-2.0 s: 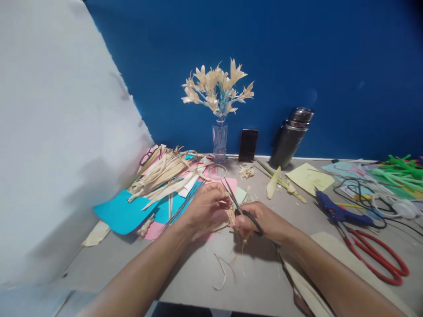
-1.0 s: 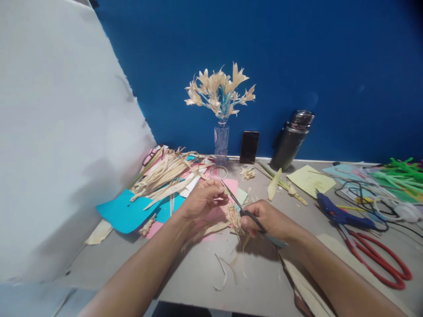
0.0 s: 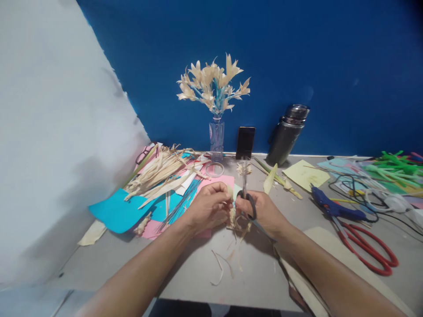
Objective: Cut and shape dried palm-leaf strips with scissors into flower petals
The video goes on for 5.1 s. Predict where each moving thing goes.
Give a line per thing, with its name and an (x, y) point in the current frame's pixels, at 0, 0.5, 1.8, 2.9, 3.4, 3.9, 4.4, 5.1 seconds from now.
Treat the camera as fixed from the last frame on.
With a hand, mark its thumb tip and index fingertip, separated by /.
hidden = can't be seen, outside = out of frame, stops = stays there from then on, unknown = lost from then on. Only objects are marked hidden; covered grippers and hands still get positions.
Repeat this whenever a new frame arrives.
black-handled scissors: (245, 194) (233, 203) (233, 205) (252, 190) (256, 191) stops
short dried palm-leaf petal: (231, 195) (224, 189) (222, 189) (236, 199) (239, 205) (239, 206) (240, 205) (243, 204)
left hand: (235, 197)/(229, 198) (225, 192)/(222, 193) (224, 193)/(221, 194) (240, 198)/(232, 202) (231, 194)/(238, 204) (233, 194)/(239, 208) (237, 199)/(240, 209) (242, 204)/(237, 210)
right hand: (232, 204)/(239, 210) (227, 213)/(236, 229) (226, 217)/(239, 230) (235, 205)/(241, 197) (241, 208)/(246, 201) (241, 211)/(246, 203) (241, 207)/(246, 202) (242, 205)/(246, 199)

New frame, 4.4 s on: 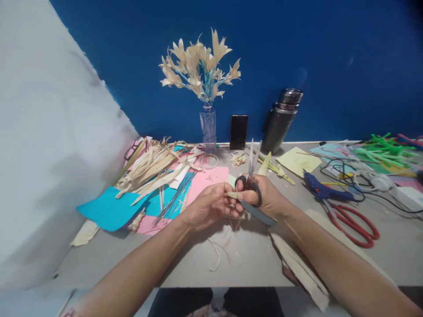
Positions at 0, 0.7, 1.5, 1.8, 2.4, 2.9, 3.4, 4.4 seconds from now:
black-handled scissors: (250, 180) (250, 178) (249, 172) (254, 167) (253, 167) (257, 164) (256, 167) (254, 169)
short dried palm-leaf petal: (233, 195) (235, 193) (227, 186) (231, 185) (240, 177) (244, 181) (243, 185) (244, 186)
left hand: (228, 189)/(233, 198) (235, 193)/(230, 200) (228, 178)/(220, 179) (233, 178)/(226, 178) (244, 182)/(236, 181) (244, 185)/(238, 188) (245, 188)/(238, 191) (246, 185)/(238, 190)
right hand: (234, 197)/(239, 191) (234, 194)/(239, 189) (234, 182)/(239, 180) (240, 176)/(243, 176) (242, 179)/(243, 176) (247, 176)/(245, 177) (246, 183)/(244, 181) (245, 180)/(242, 178)

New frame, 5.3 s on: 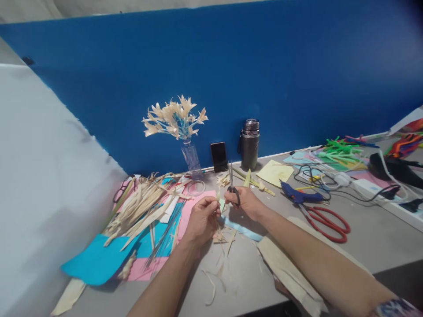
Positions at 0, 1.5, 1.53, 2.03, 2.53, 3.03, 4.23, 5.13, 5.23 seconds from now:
black-handled scissors: (232, 188) (219, 216) (220, 217) (221, 226) (219, 219) (218, 217) (220, 201) (217, 220) (217, 221)
short dried palm-leaf petal: (221, 204) (211, 196) (211, 196) (225, 208) hidden hidden hidden hidden hidden
left hand: (221, 202)/(215, 203) (212, 201)/(209, 201) (213, 201)/(209, 202) (215, 212)/(224, 211) unknown
right hand: (224, 195)/(228, 201) (224, 223)/(227, 222) (224, 224)/(226, 223) (224, 225)/(224, 227) (225, 222)/(224, 221) (229, 218)/(225, 216) (227, 208)/(227, 207) (225, 219)/(228, 224) (223, 220)/(227, 227)

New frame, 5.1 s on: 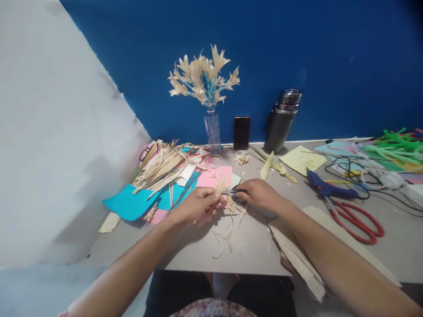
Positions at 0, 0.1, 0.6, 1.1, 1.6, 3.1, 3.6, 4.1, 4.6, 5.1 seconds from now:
long dried palm-leaf strip: (219, 188) (223, 183) (229, 190) (228, 192) (226, 186) (228, 201) (232, 189) stops
left hand: (224, 195)/(223, 205) (226, 190)/(226, 199) (232, 191)/(229, 204) (228, 187)/(222, 198) (223, 183)/(218, 195) (227, 208)/(231, 211) (221, 202)/(223, 208) (222, 194)/(227, 203) (229, 198)/(228, 203) (224, 205)/(226, 205)
right hand: (239, 193)/(241, 198) (237, 193)/(240, 200) (229, 189)/(236, 190) (231, 190)/(240, 190) (243, 172)/(240, 176) (228, 190)/(234, 197) (240, 180)/(244, 187) (242, 174)/(245, 181) (239, 178)/(242, 184) (243, 173)/(246, 179)

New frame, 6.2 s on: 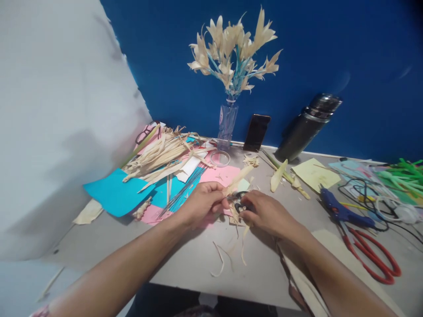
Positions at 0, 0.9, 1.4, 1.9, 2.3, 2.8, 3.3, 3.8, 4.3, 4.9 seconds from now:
black-handled scissors: (236, 200) (245, 192) (239, 204) (244, 200) (248, 191) (255, 192) (252, 193) (255, 193) (244, 194) (238, 205)
long dried palm-leaf strip: (236, 181) (215, 158) (237, 179) (229, 192) (236, 198) (237, 204) (237, 206) (236, 203) (230, 203) (245, 218)
left hand: (229, 196)/(225, 201) (214, 175)/(209, 179) (225, 191)/(223, 194) (231, 191)/(228, 194) (239, 200)/(235, 198) (240, 199)/(230, 198) (242, 210)/(235, 213) (236, 198)/(231, 209) (233, 193)/(226, 195) (243, 215)/(241, 214)
right hand: (246, 211)/(245, 207) (246, 204)/(247, 202) (235, 218)/(243, 217) (234, 214)/(241, 211) (233, 211)/(236, 198) (242, 209)/(246, 201) (242, 210)/(245, 202) (241, 209)/(245, 201) (248, 206)/(255, 208) (235, 216)/(238, 222)

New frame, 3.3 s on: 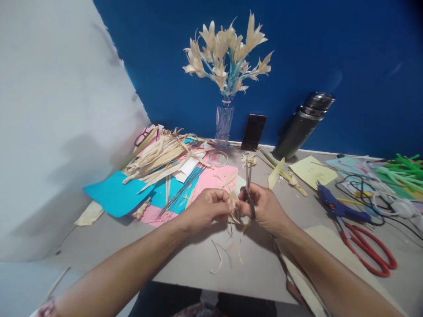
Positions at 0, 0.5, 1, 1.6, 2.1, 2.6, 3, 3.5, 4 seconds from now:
black-handled scissors: (247, 191) (250, 191) (241, 193) (235, 203) (242, 208) (239, 188) (240, 192) stops
long dried palm-leaf strip: (233, 204) (232, 201) (226, 201) (240, 215) (245, 220) (230, 198) (233, 200) (233, 201) (242, 207)
left hand: (238, 208)/(231, 211) (233, 196)/(228, 206) (230, 191)/(222, 194) (239, 212)/(236, 211) (243, 216)/(240, 215) (233, 196)/(227, 196) (235, 199)/(231, 199) (239, 203)/(231, 206) (239, 204)/(232, 209)
right hand: (239, 208)/(242, 200) (238, 206)/(241, 199) (245, 204)/(252, 206) (232, 214)/(236, 219) (242, 221)/(232, 214) (245, 199)/(244, 200) (241, 191)/(239, 207) (240, 205)/(241, 211) (246, 203)/(243, 204)

